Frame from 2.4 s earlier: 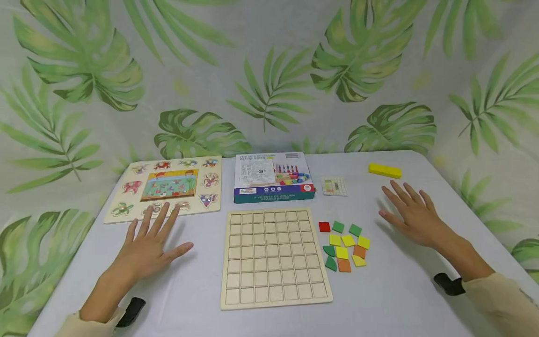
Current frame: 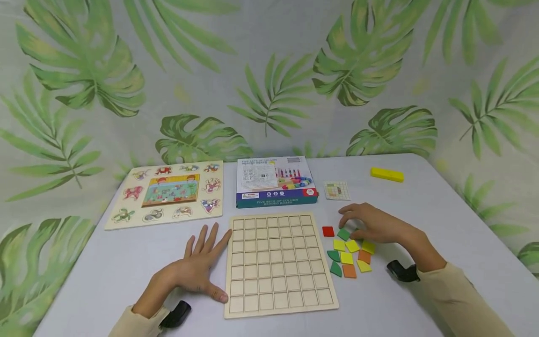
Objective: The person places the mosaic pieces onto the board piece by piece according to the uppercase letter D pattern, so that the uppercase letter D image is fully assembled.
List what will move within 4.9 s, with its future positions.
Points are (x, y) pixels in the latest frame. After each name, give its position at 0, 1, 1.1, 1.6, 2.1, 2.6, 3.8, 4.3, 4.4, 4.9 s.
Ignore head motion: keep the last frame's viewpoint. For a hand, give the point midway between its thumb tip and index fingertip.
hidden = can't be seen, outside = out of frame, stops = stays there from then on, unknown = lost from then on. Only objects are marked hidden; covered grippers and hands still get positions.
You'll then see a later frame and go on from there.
green square tile: (344, 234) (321, 219) (317, 219) (290, 221) (267, 227) (256, 233) (250, 234) stops
right hand: (346, 235) (326, 220) (322, 220) (295, 223) (274, 229) (261, 233) (256, 236) stops

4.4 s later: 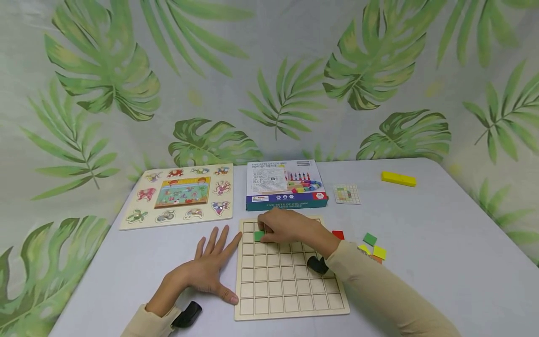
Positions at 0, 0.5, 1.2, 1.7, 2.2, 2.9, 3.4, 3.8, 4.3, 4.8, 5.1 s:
right hand: (265, 237) (265, 237) (266, 236) (265, 237) (267, 238) (312, 231) (350, 232) (367, 232) (370, 235) stops

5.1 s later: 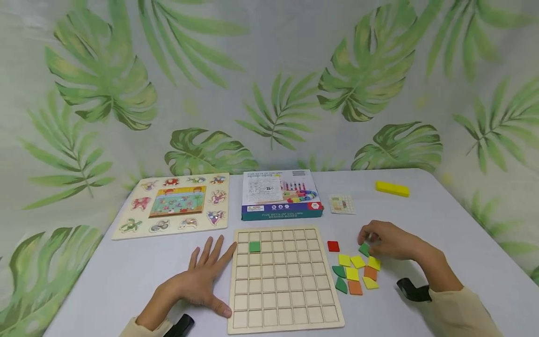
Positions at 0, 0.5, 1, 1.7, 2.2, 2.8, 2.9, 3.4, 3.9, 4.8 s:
green square tile: (365, 249) (366, 247) (359, 248) (332, 238) (314, 234) (290, 235) (284, 234) (269, 243) (267, 246) (266, 246)
right hand: (366, 248) (368, 249) (363, 245) (336, 234) (318, 230) (293, 230) (288, 230) (275, 236) (272, 242) (279, 247)

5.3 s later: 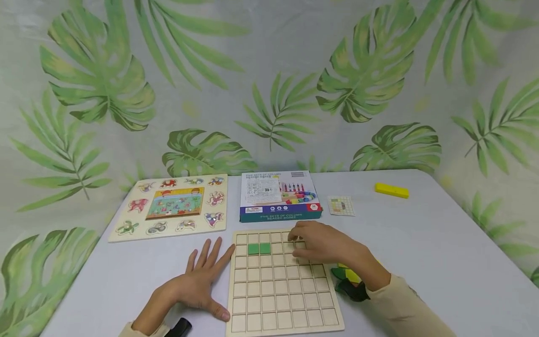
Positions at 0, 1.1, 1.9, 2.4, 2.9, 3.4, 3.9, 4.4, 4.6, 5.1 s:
yellow square tile: (342, 261) (342, 261) (342, 262) (335, 249) (300, 237) (282, 241) (276, 246) stops
right hand: (294, 247) (344, 260) (343, 263) (337, 247) (304, 235) (285, 238) (279, 243) (282, 246) (287, 246) (322, 248)

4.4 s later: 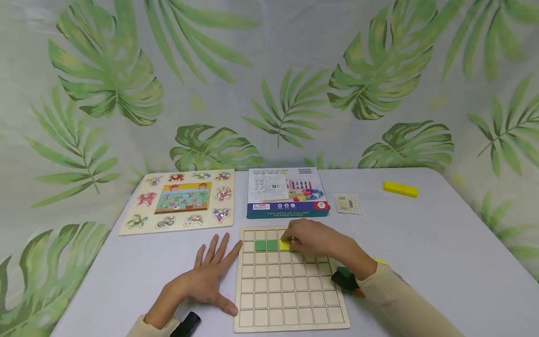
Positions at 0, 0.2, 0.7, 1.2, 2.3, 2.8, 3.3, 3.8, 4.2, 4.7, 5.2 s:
yellow square tile: (365, 266) (365, 266) (365, 266) (365, 266) (365, 263) (359, 258) (355, 248) (341, 246) (327, 245) (306, 246) (290, 248)
right hand: (289, 244) (294, 244) (329, 247) (344, 252) (361, 262) (358, 261) (354, 253) (340, 250) (327, 247) (306, 249) (293, 252)

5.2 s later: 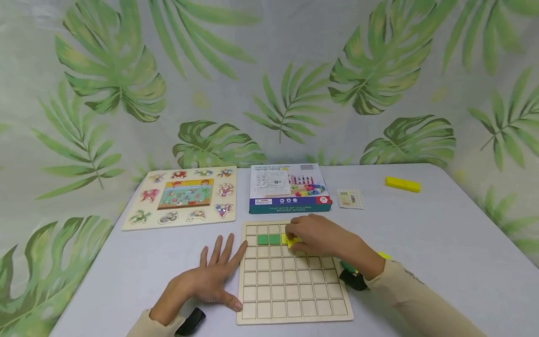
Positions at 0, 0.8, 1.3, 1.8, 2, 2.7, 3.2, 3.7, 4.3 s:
yellow square tile: (292, 242) (279, 243) (263, 247) stops
right hand: (295, 246) (280, 247) (266, 249) (266, 250) (269, 251) (292, 256) (331, 247) (371, 246) (383, 256)

